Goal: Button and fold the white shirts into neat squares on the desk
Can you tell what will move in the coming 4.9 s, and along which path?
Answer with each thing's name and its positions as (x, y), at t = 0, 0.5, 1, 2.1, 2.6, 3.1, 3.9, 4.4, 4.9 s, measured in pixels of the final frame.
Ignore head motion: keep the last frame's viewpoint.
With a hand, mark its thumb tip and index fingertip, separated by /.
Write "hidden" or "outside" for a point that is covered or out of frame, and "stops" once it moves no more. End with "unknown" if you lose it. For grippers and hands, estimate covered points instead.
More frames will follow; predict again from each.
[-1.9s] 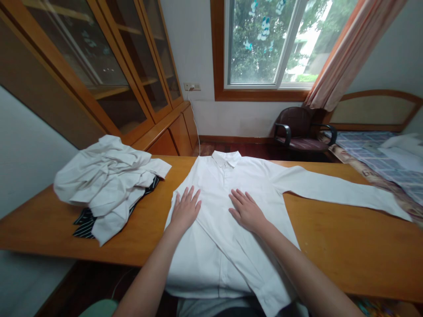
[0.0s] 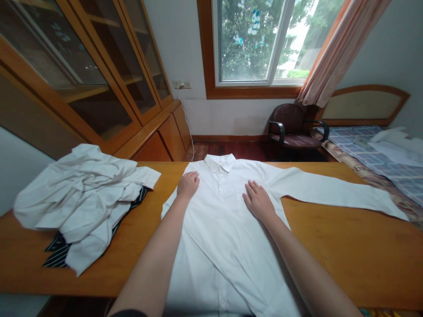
white long-sleeved shirt: (226, 229) (227, 233) (232, 243) (230, 229) (230, 227) (229, 227) (228, 229) stops
left hand: (197, 177)/(199, 174) (203, 200)/(204, 190) (207, 214)/(209, 202) (214, 184)/(212, 175) unknown
right hand: (245, 194)/(245, 185) (250, 207)/(249, 195) (257, 222)/(256, 210) (249, 182)/(250, 174) (245, 179)/(247, 171) (251, 181)/(255, 172) (248, 191)/(253, 180) (272, 195)/(271, 188) (301, 203)/(308, 194)

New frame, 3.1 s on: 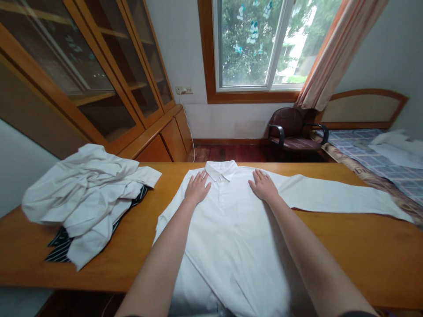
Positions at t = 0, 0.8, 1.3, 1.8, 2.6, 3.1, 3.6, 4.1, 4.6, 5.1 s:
right hand: (250, 181)/(254, 173) (246, 191)/(251, 181) (270, 195)/(269, 188) (299, 202)/(306, 194) (300, 200)/(301, 189) (292, 197)/(297, 188) (316, 196)/(311, 191) (265, 199)/(255, 193) (251, 227)/(239, 218) (266, 232)/(256, 226)

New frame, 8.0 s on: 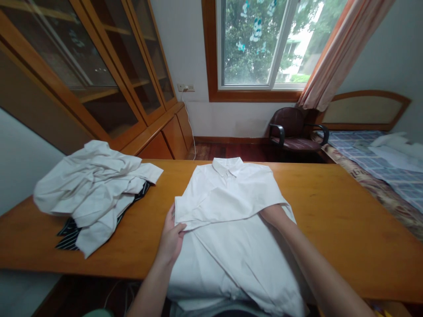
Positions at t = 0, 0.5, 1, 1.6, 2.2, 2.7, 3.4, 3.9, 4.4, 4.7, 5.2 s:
left hand: (187, 224)/(177, 202) (178, 217)/(173, 200) (183, 216)/(186, 208) (192, 203)/(198, 202) (184, 233)/(187, 230) (180, 233)/(183, 235) (179, 226)/(179, 229) (181, 217)/(178, 214) (182, 217)/(180, 216) (184, 222)/(186, 223) (185, 224)/(188, 224)
right hand: (255, 198)/(254, 190) (239, 220)/(236, 219) (206, 215)/(199, 210) (211, 217)/(206, 212) (210, 223)/(208, 224) (205, 226)/(210, 224) (192, 219)/(193, 221) (193, 219)/(190, 215) (191, 216)/(190, 216) (194, 214)/(193, 216) (195, 210)/(193, 212)

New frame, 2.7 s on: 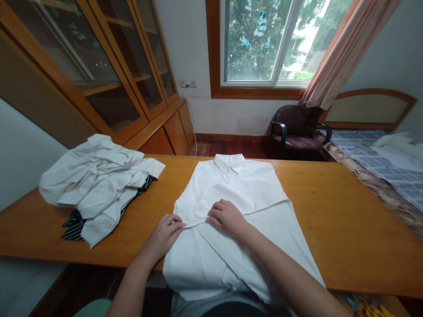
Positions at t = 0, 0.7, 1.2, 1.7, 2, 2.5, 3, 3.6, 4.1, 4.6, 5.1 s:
left hand: (182, 227)/(185, 228) (182, 220)/(181, 222) (184, 211)/(180, 208) (184, 211)/(182, 210) (186, 216)/(188, 217) (187, 218)/(190, 218) (190, 212)/(192, 213) (191, 211)/(191, 212) (192, 211)/(193, 211) (192, 211)/(194, 212) (195, 213)/(197, 213)
right hand: (207, 220)/(211, 219) (194, 214)/(195, 215) (195, 213)/(192, 210) (193, 210)/(192, 210) (196, 209)/(195, 211) (196, 205)/(195, 206) (198, 204)/(198, 206) (197, 206)/(196, 209) (197, 208)/(197, 209) (198, 206)/(197, 210) (199, 204)/(201, 212)

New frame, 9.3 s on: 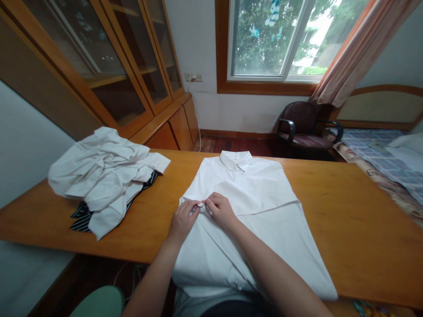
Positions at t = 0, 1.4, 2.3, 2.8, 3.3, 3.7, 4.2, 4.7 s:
right hand: (207, 200)/(204, 209) (205, 205)/(201, 206) (204, 206)/(201, 207) (202, 207)/(201, 209) stops

